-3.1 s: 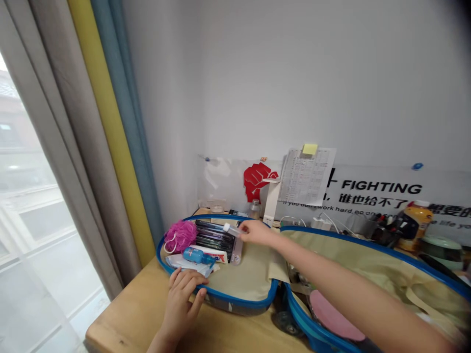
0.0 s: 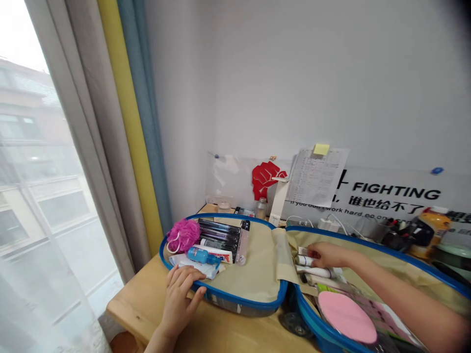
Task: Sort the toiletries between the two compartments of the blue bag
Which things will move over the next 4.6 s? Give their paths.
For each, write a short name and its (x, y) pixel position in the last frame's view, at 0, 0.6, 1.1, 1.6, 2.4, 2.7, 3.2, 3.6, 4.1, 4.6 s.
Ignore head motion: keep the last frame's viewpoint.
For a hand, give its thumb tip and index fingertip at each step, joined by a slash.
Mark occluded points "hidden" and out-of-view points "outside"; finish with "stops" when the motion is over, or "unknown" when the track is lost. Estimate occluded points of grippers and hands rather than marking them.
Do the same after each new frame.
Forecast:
small white bottle with dark band: (309, 262) (235, 229) (214, 238) stops
small white tube: (316, 272) (316, 272) (316, 272) (315, 271) (314, 270) (314, 252) (223, 229) (214, 231) stops
right hand: (306, 262)/(310, 260) (235, 229)/(238, 226) (213, 241)/(215, 235) (241, 218)/(241, 216) (319, 275)/(319, 274) (318, 259)/(316, 257) (226, 232)/(228, 229) (214, 234)/(218, 228) (264, 224)/(264, 224) (369, 330)/(337, 288)

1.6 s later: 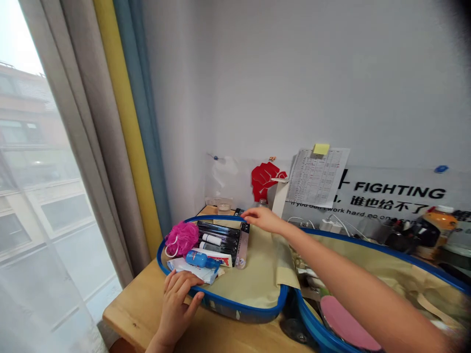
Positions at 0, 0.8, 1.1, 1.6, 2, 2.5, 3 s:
small white tube: (317, 273) (316, 273) (315, 254) (222, 231) (213, 234) stops
pink round puff in clear wrapper: (347, 325) (347, 325) (347, 325) (347, 325) (347, 325) (347, 325) (358, 323)
right hand: (240, 220)/(240, 218) (321, 278)/(322, 277) (320, 262)/(318, 259) (225, 235)/(228, 231) (213, 236)/(217, 231) (263, 226)/(264, 226) (375, 337)/(340, 292)

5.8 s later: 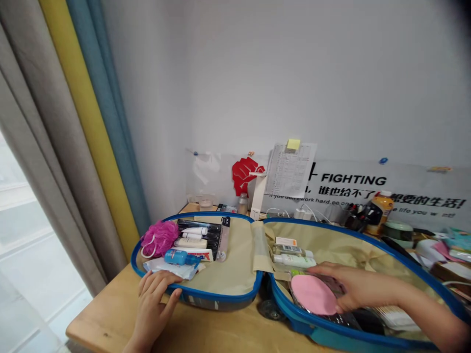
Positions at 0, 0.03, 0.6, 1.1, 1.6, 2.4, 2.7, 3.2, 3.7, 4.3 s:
pink round puff in clear wrapper: (314, 294) (314, 295) (313, 288) (228, 265) (211, 270) (216, 269) stops
slim green and pink packet: hidden hidden hidden hidden hidden (315, 278) (316, 278) (301, 242) (224, 229) (220, 239)
right hand: (339, 309)/(309, 273) (342, 315)/(308, 273) (337, 310)/(301, 270) (240, 279)/(231, 262) (208, 282)/(216, 277) (329, 286)/(314, 274) (322, 276)/(318, 279) (298, 245)/(303, 248) (217, 230)/(222, 233) (218, 235)/(222, 233)

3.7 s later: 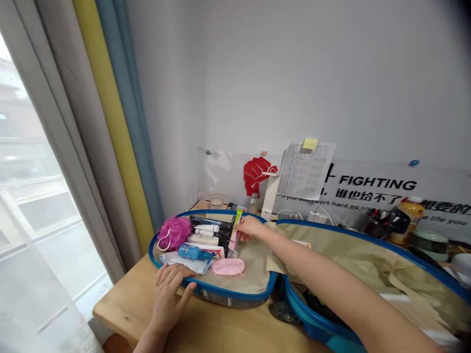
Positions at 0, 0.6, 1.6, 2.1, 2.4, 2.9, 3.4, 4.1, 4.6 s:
slim green and pink packet: (235, 228) (232, 237) stops
slim green and pink packet: (315, 292) hidden (336, 296) (289, 224) (242, 230) (236, 237) stops
slim green-backed packet: (343, 305) (343, 305) (343, 305) (343, 305) (343, 305) (343, 305) (343, 305) (338, 286) (233, 231)
right hand: (229, 229)/(233, 232) (229, 234)/(233, 232) (341, 298)/(330, 292) (284, 219)/(286, 225) (236, 224)/(239, 227) (231, 238)/(235, 241) (305, 276)/(300, 272) (334, 288)/(343, 282) (228, 223)/(231, 226)

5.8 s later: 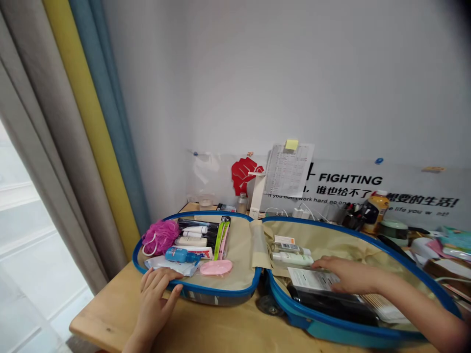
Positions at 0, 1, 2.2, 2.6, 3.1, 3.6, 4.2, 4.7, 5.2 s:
long white carton: (316, 280) (210, 208) (193, 217) stops
black cylindrical bottle: (333, 306) (333, 306) (333, 306) (305, 283) (273, 257) (182, 263) (185, 270) stops
left hand: (178, 281)/(180, 278) (179, 281)/(181, 279) (177, 290)/(178, 271) (177, 290)/(178, 271) (177, 289)/(178, 269) (183, 286)/(181, 261) (189, 279)/(190, 255) (181, 279)/(183, 258) (182, 278)/(183, 258)
right hand: (338, 289)/(310, 270) (219, 213)/(220, 204) (261, 242)/(256, 241) unknown

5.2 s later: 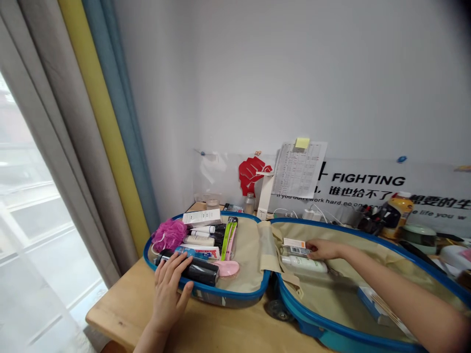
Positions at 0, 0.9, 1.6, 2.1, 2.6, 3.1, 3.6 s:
clear glass bottle: (300, 252) (202, 228) (199, 231) stops
white bottle with green label: (305, 264) hidden hidden (303, 263) (301, 260) (302, 257) (213, 238)
right hand: (301, 249)/(306, 250) (212, 229)/(213, 223) (208, 228)/(210, 222) (298, 256)/(303, 255) (304, 259)/(306, 259) (308, 260)/(308, 259) (222, 247)/(220, 234)

